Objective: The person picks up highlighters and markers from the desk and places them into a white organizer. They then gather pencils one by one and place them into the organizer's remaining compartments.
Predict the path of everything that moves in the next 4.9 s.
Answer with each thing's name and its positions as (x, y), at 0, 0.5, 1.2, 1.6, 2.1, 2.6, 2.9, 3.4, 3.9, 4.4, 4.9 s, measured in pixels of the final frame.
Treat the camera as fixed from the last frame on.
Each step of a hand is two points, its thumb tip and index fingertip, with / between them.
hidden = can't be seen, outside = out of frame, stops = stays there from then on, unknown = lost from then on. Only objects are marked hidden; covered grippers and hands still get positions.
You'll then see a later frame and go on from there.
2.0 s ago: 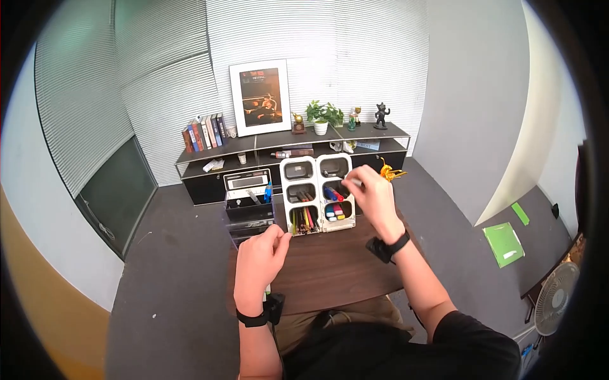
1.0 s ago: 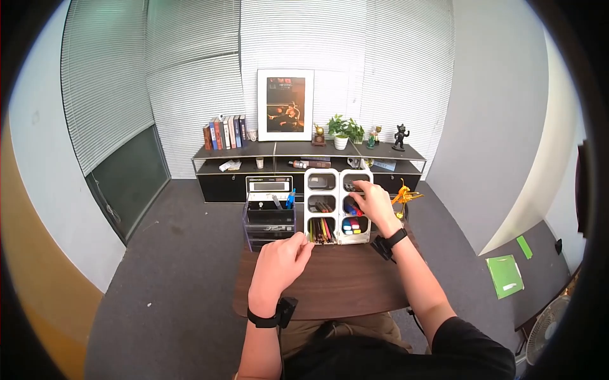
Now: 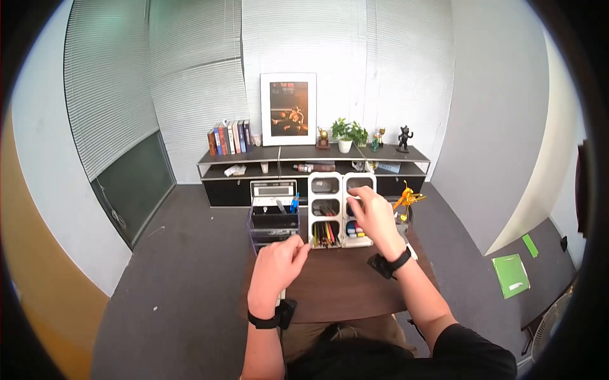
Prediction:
white pen with green end: hidden (284, 290) (325, 277) (369, 193) (363, 192) (358, 189) stops
white pen with blue end: hidden (279, 292) hidden hidden hidden hidden hidden hidden hidden (301, 289) (320, 271)
left hand: (308, 246)/(297, 251) (301, 244)/(291, 251) (303, 245)/(292, 251) (304, 246)/(293, 252) (303, 244)/(293, 251) (301, 244)/(291, 252) (302, 245)/(291, 251) (300, 245)/(290, 252) (293, 241)/(282, 248) (298, 244)/(287, 252) (298, 244)/(288, 253)
right hand: (349, 199)/(352, 196) (300, 304)/(289, 292) (339, 272)/(339, 265) (380, 198)/(383, 194) (364, 195)/(366, 189) (364, 195)/(364, 188) (365, 195)/(364, 188) (364, 194)/(365, 188) (288, 301)/(280, 293) (306, 314)/(306, 302) (334, 281)/(331, 275)

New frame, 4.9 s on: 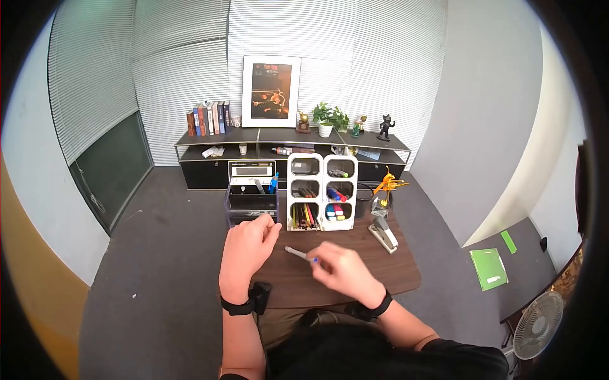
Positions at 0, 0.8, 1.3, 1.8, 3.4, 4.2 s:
white pen with blue end: (300, 254) (358, 175) (347, 178) stops
pink highlighter: (338, 209) (338, 209) (338, 209) (338, 209) (346, 208) (298, 253)
left hand: (277, 225)/(266, 234) (281, 226)/(270, 234) (282, 227)/(271, 233) (285, 229)/(273, 237) (291, 232)/(281, 239) (290, 253)/(287, 255)
right hand: (314, 264)/(311, 258) (370, 181)/(371, 174) (363, 192)/(360, 178) (349, 200)/(348, 178) (352, 215)/(356, 211) (296, 280)/(299, 274)

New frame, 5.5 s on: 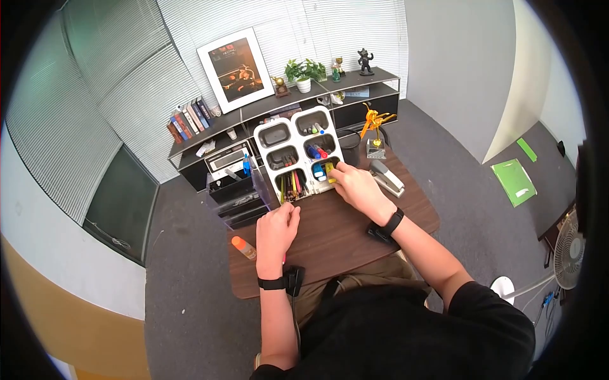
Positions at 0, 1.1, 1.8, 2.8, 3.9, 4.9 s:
yellow highlighter: (330, 172) (324, 170) (293, 235) (286, 238) (287, 245) (287, 245)
blue highlighter: (318, 171) (318, 171) (318, 171) (318, 171) (319, 172) (318, 213)
left hand: (298, 208)/(290, 216) (280, 199)/(284, 211) (270, 196)/(278, 211) stops
right hand: (337, 185)/(333, 176) (329, 186)/(324, 174) (305, 254)/(300, 245) (285, 263)/(279, 239) (324, 187)/(319, 169) (317, 219)/(321, 210)

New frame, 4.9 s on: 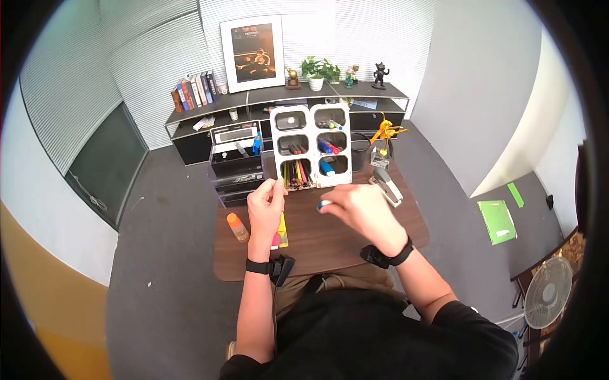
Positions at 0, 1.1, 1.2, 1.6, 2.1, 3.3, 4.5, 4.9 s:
blue highlighter: (324, 205) (291, 227) (292, 227) (299, 226) (303, 221) (295, 226) (289, 227) (289, 227)
right hand: (323, 211)/(328, 202) (300, 251)/(294, 230) (299, 250)/(295, 231) (303, 250)/(303, 228) (316, 238)/(315, 221) (301, 246)/(298, 219) (334, 199)/(332, 181) (333, 190)/(331, 174)

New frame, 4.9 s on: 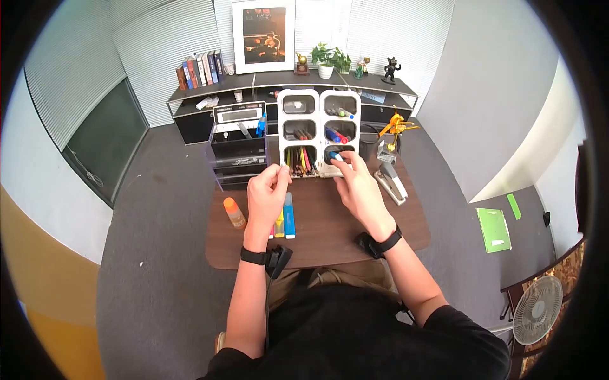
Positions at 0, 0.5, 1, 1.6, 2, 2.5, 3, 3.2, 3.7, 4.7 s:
blue highlighter: (335, 156) (330, 175) (312, 203) (302, 212) stops
black marker: hidden hidden hidden hidden (345, 135) (348, 135) (368, 141) (381, 157) (321, 210) (308, 220)
right hand: (338, 181)/(338, 164) (338, 175)/(339, 162) (319, 219)/(331, 207) (306, 237)/(304, 214) (310, 236)/(302, 217) (351, 168)/(350, 146) (373, 149)/(377, 144) (373, 161)/(378, 158) (324, 230)/(327, 226) (345, 177)/(345, 155)

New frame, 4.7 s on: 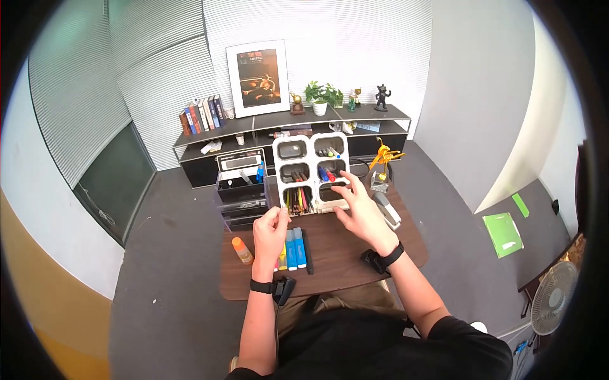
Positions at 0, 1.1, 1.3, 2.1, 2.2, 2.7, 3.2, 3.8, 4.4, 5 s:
white pen with blue end: (335, 153) (335, 153) (335, 153) (335, 153) (335, 153) (335, 153) (335, 153) (335, 153) (335, 153) (348, 154)
red and white marker: (331, 177) (326, 226) (324, 241) (313, 253) stops
dark blue marker: (324, 175) (324, 175) (324, 175) (324, 175) (324, 175) (324, 176) (348, 198) (328, 248) (319, 250) (319, 250)
right hand: (337, 211)/(335, 191) (329, 231)/(328, 224) (331, 257)/(326, 252) (322, 262)/(316, 252) (323, 258)/(317, 248) (333, 203)/(325, 183) (352, 186)/(351, 170) (322, 237)/(319, 225) (326, 222)/(323, 211) (359, 171)/(354, 156)

